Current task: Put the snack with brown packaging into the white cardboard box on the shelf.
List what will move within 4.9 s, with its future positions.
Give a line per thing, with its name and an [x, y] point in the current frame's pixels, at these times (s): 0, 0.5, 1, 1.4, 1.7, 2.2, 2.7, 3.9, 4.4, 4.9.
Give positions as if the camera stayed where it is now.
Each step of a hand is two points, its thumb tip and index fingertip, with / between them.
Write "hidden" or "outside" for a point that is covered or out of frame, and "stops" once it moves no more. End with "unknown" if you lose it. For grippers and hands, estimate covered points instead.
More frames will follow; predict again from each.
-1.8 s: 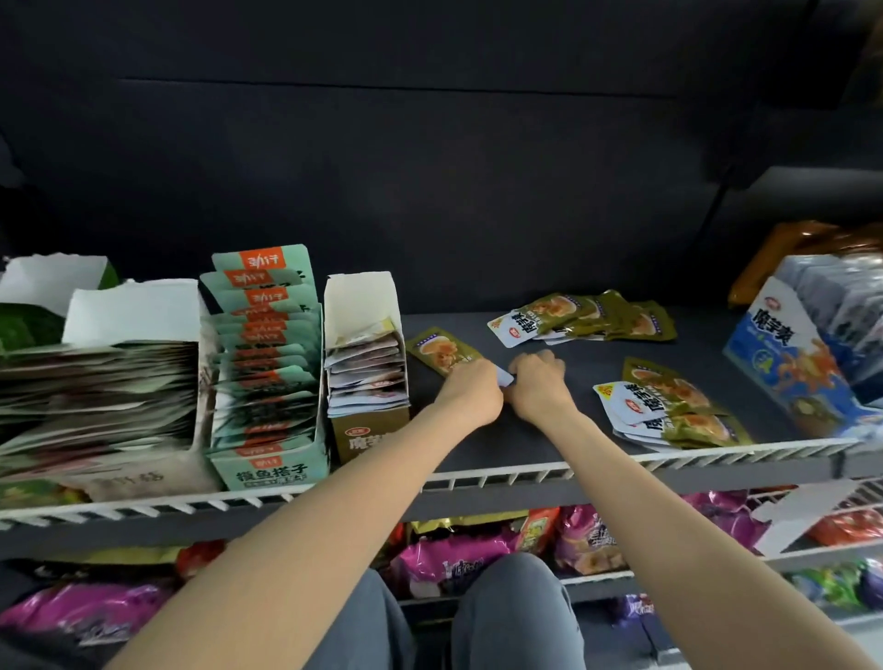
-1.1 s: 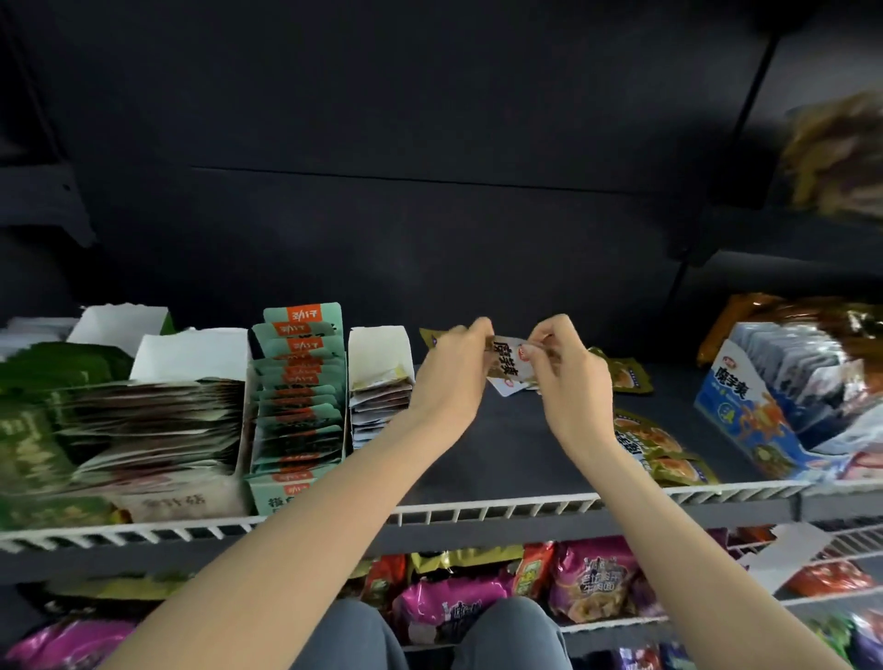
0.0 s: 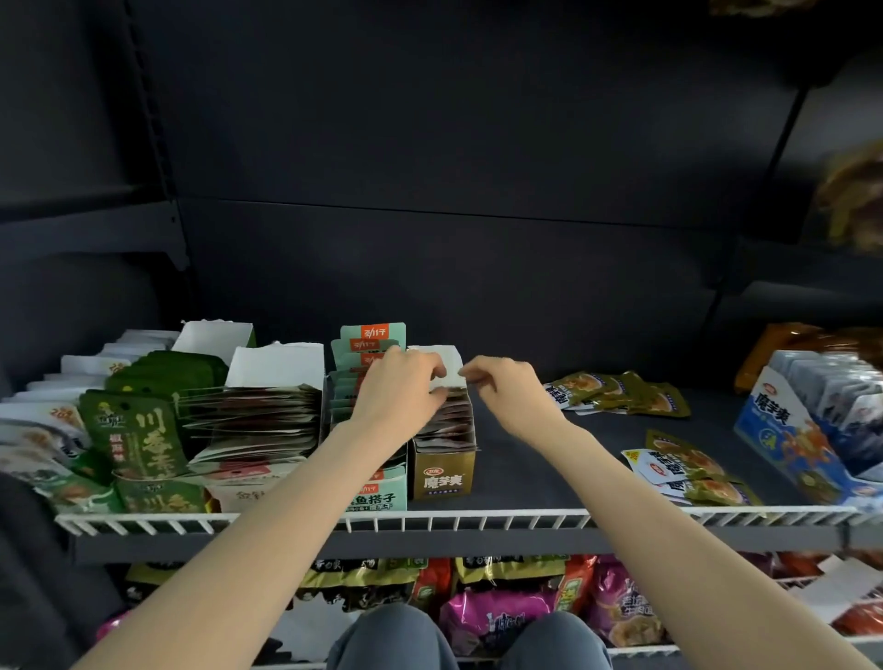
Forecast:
brown and white snack packet: [571, 388] [571, 388] [565, 392] [564, 375] [498, 339] [444, 374] [430, 390] hidden hidden hidden
brown and white snack packet: hidden hidden hidden hidden hidden [582, 399] [582, 399] [492, 337] [438, 365] [440, 381]
left hand: [446, 377]/[447, 360] [550, 402]/[542, 391] [546, 398]/[532, 397] [555, 347]/[554, 348] [498, 307]/[497, 310] [436, 349]/[441, 350] [554, 397]/[550, 385] [488, 317]/[482, 321] [428, 353]/[429, 355] [552, 386]/[550, 375]
right hand: [490, 379]/[460, 369] [584, 408]/[577, 382] [587, 392]/[585, 383] [580, 387]/[577, 369] [527, 354]/[508, 352] [467, 367]/[453, 362] [569, 403]/[565, 391] [520, 351]/[511, 349] [458, 373]/[451, 373] [555, 397]/[544, 385]

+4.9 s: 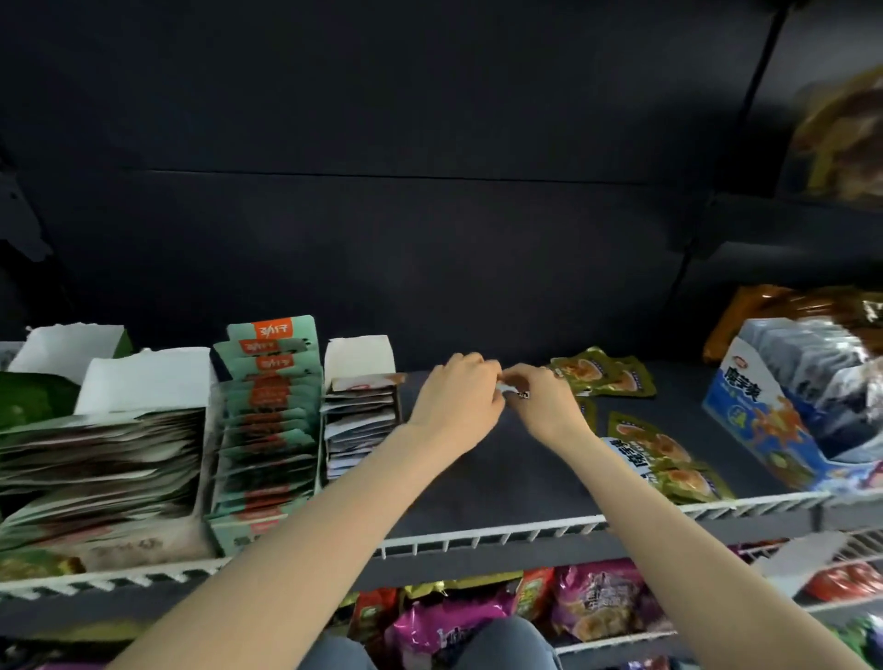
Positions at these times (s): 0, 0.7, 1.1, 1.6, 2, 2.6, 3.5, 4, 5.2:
brown and white snack packet: [585, 412] [545, 396] [514, 355] [349, 343] [354, 357] [360, 377] [360, 377] hidden hidden
brown and white snack packet: [577, 370] [577, 370] [577, 370] [577, 370] [577, 370] [577, 370] [530, 379] [492, 343] [360, 379]
left hand: [497, 381]/[497, 367] [512, 385]/[506, 387] [495, 331]/[493, 336] [331, 302]/[333, 305] [327, 318]/[334, 317] [480, 358]/[482, 349] [516, 373]/[509, 381] [470, 312]/[470, 317] [469, 346]/[478, 333]
right hand: [505, 390]/[494, 376] [541, 409]/[553, 396] [521, 361]/[514, 354] [385, 340]/[374, 338] [394, 349]/[375, 351] [494, 368]/[473, 357] [553, 401]/[550, 407] [498, 344]/[498, 335] [485, 365]/[461, 349]

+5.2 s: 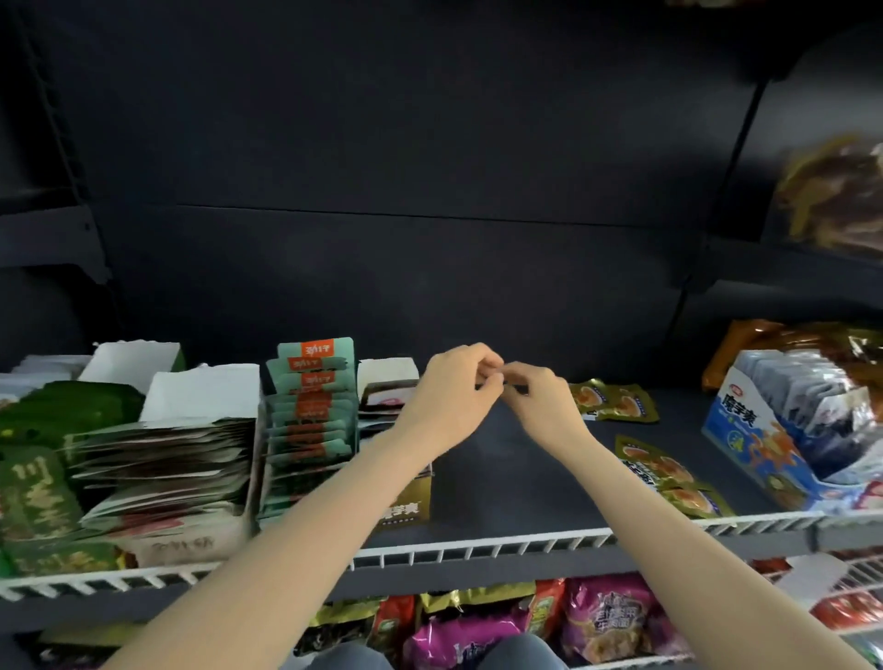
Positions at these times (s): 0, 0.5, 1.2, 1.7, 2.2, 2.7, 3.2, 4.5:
brown and white snack packet: [585, 397] [563, 403] [548, 398] [440, 340] [395, 369] [389, 386] [389, 386] hidden
brown and white snack packet: hidden hidden [610, 407] [610, 407] [610, 407] [610, 407] [600, 406] [405, 353]
left hand: [494, 368]/[501, 357] [521, 400]/[521, 402] [516, 365]/[524, 365] [412, 318]/[420, 313] [353, 353]/[371, 354] [496, 380]/[498, 372] [543, 409]/[549, 411] [387, 322]/[399, 326]
right hand: [505, 387]/[482, 371] [561, 414]/[569, 387] [558, 401]/[571, 362] [470, 342]/[454, 339] [408, 369]/[393, 361] [508, 386]/[490, 368] [579, 411]/[599, 393] [431, 354]/[416, 357]

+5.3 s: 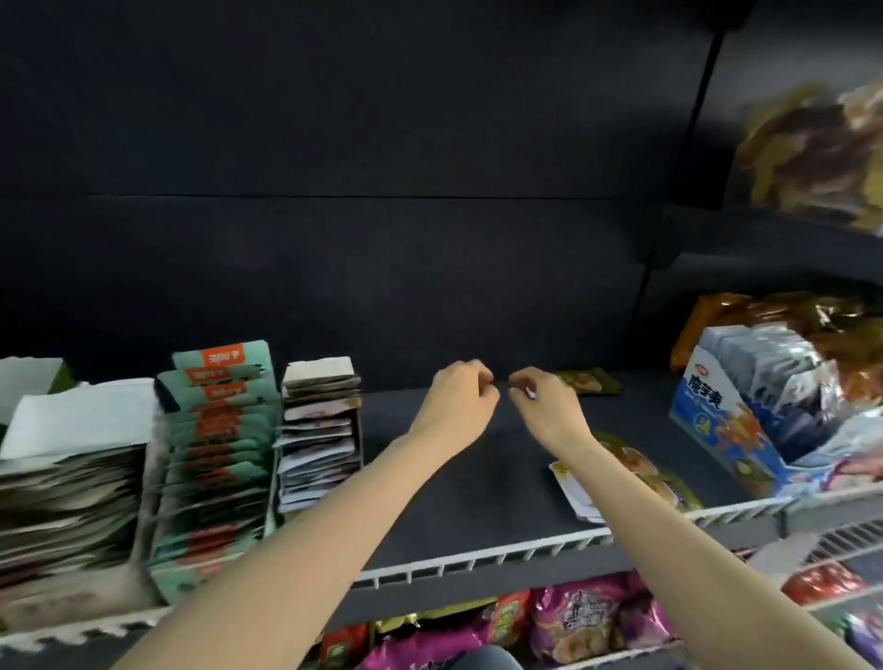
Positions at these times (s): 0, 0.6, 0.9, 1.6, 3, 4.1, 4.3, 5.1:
brown and white snack packet: [581, 381] [550, 389] [500, 411] [359, 339] [322, 367] hidden hidden hidden
brown and white snack packet: hidden hidden hidden [455, 448] [455, 448] [397, 330] [319, 337] [313, 368]
left hand: [489, 379]/[491, 371] [525, 387]/[513, 387] [467, 399]/[460, 397] [334, 315]/[347, 315] [455, 410]/[457, 398] [367, 320]/[384, 310] [292, 310]/[316, 312] [456, 399]/[461, 386]
right hand: [511, 387]/[508, 373] [546, 393]/[551, 384] [520, 415]/[509, 412] [403, 350]/[369, 337] [471, 411]/[458, 403] [397, 330]/[399, 335] [346, 345]/[328, 340] [498, 410]/[504, 386]

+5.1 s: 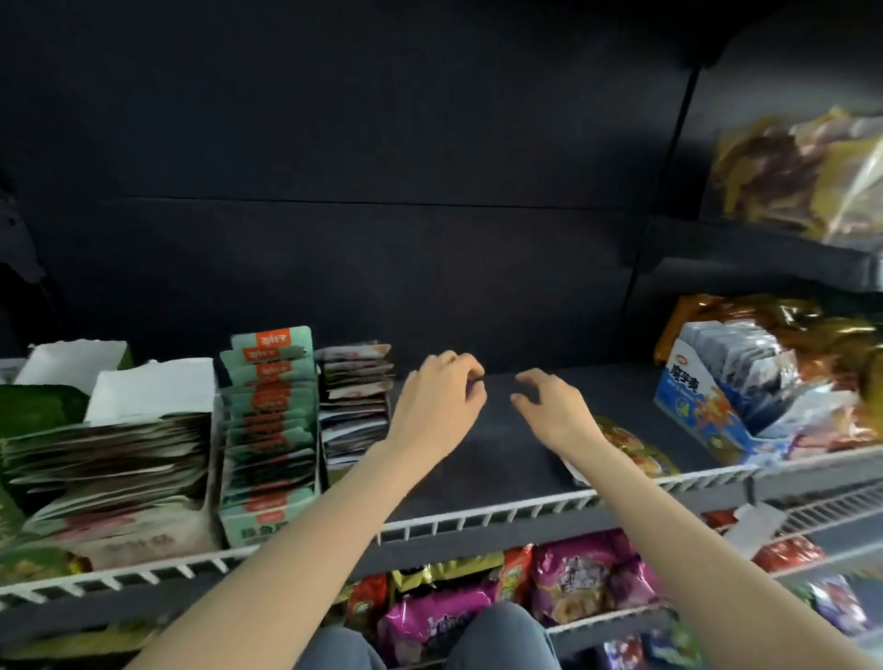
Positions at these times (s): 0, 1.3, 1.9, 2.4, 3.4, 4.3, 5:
brown and white snack packet: [637, 459] [440, 308] [350, 331] [344, 338] [345, 321] stops
brown and white snack packet: hidden hidden [609, 448] [609, 448] [609, 448] [609, 448] [591, 437]
left hand: [477, 378]/[479, 368] [415, 300]/[421, 298] [330, 305]/[347, 312] [315, 320]/[334, 322] [315, 299]/[326, 301] [419, 329]/[422, 307] [535, 444]/[512, 434]
right hand: [510, 391]/[513, 371] [447, 321]/[445, 318] [374, 333]/[369, 339] [374, 329]/[370, 345] [345, 334]/[351, 342] [448, 333]/[435, 342] [548, 436]/[544, 401]

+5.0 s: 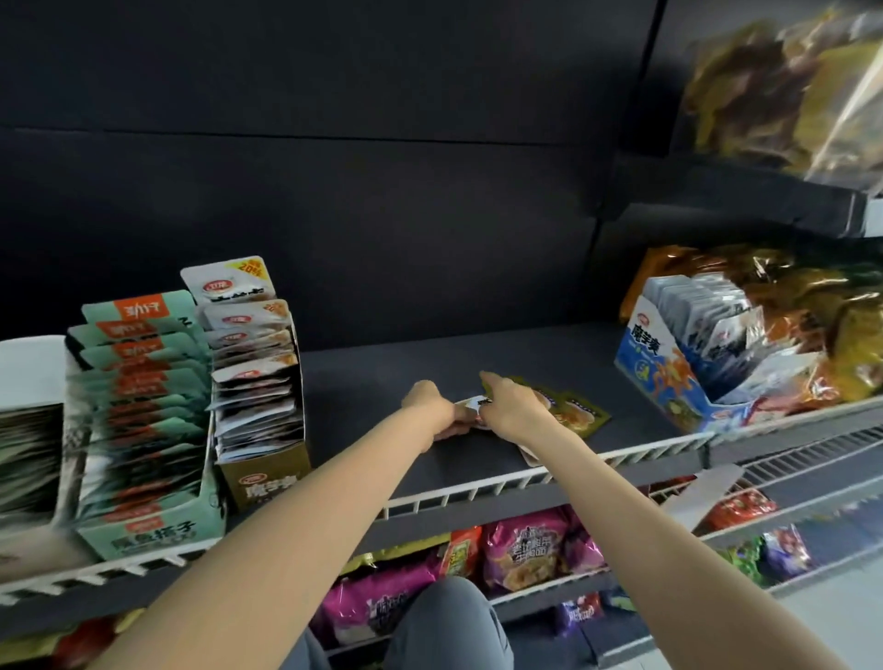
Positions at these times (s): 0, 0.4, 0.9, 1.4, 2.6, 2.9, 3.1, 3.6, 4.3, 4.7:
brown and white snack packet: [531, 407] [504, 411] [472, 362] [318, 236] [241, 292] [231, 255] [231, 255] [231, 255] hidden hidden
brown and white snack packet: hidden hidden [522, 448] [522, 448] [522, 448] [522, 448] [522, 448] [492, 421] [336, 276] [132, 217]
left hand: [475, 415]/[450, 405] [467, 411]/[456, 411] [442, 350]/[445, 348] [219, 267]/[205, 224] [177, 307]/[206, 270] [255, 308]/[279, 284] [388, 360]/[403, 340] [483, 407]/[469, 412] [279, 264]/[238, 213] [217, 315]/[240, 288]
right hand: [488, 406]/[488, 367] [516, 415]/[490, 365] [474, 385]/[485, 316] [332, 248]/[334, 233] [262, 279]/[249, 293] [332, 291]/[317, 273] [445, 342]/[437, 329] [500, 397]/[495, 384] [390, 288]/[386, 273] [288, 246]/[279, 245]

